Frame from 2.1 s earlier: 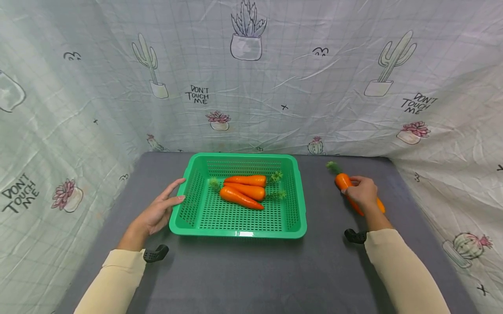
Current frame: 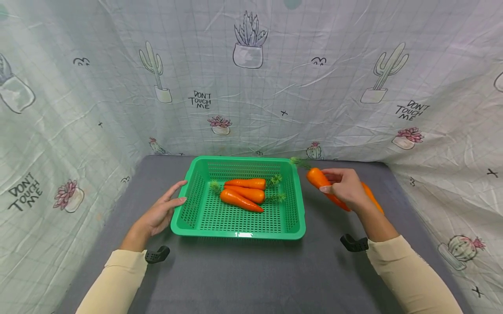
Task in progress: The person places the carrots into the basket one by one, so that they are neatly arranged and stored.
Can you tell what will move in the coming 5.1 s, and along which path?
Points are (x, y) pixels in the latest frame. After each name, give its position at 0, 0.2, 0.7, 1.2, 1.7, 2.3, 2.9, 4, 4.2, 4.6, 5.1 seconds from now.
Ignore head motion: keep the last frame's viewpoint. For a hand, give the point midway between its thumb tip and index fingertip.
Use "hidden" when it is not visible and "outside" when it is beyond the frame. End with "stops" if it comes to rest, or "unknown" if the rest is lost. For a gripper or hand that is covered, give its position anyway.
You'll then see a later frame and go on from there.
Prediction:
orange carrot with green leaves: (327, 188) (325, 188) (316, 188) (306, 188) (299, 189) (288, 190) (275, 191) (253, 195) (250, 195) (245, 195) (239, 196)
right hand: (320, 180) (317, 180) (308, 183) (299, 183) (291, 184) (280, 186) (266, 187) (245, 193) (241, 193) (236, 193) (230, 193)

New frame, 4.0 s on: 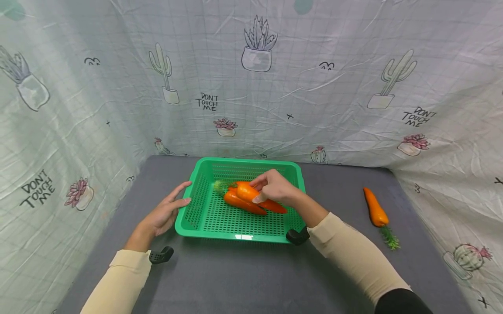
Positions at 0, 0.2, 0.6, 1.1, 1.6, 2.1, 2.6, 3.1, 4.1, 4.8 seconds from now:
orange carrot with green leaves: (259, 197) (255, 197) (250, 197) (244, 198) (242, 202) (240, 205) (241, 207) (242, 209) (242, 214) (242, 214)
right hand: (250, 195) (246, 195) (241, 195) (234, 194) (232, 199) (232, 202) (231, 204) (233, 208) (244, 196) (265, 183)

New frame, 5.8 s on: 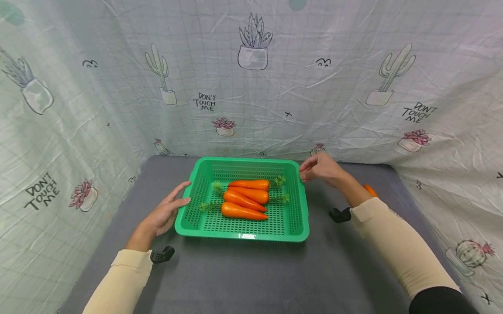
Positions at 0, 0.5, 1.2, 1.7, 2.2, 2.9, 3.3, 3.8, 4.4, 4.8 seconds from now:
orange carrot with green leaves: (372, 191) (372, 191) (372, 191) (372, 191) (372, 191) (371, 206) (369, 205) (364, 205) (356, 204) (349, 203)
right hand: (299, 174) (321, 177) (345, 182) (362, 190) (373, 196) (371, 207) (369, 207) (363, 208) (354, 205) (347, 204)

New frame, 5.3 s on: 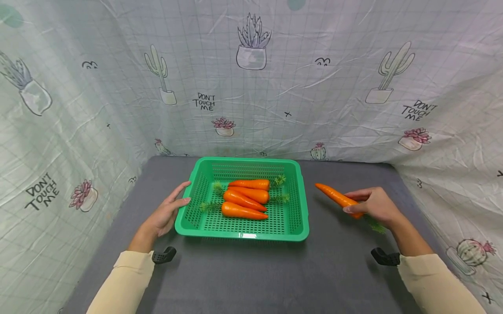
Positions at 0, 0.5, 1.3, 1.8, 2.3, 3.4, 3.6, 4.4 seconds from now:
orange carrot with green leaves: (340, 200) (335, 199) (325, 197) (316, 197) (306, 198) (280, 206) (275, 208) (257, 214)
right hand: (342, 203) (338, 203) (329, 201) (321, 201) (312, 202) (284, 208) (279, 209) (259, 215)

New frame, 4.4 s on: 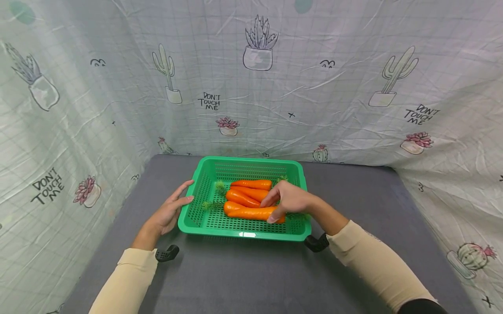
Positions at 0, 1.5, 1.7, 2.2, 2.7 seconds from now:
orange carrot with green leaves: (260, 214) (250, 220) stops
right hand: (262, 215) (253, 222) (253, 222) (250, 222) (249, 227)

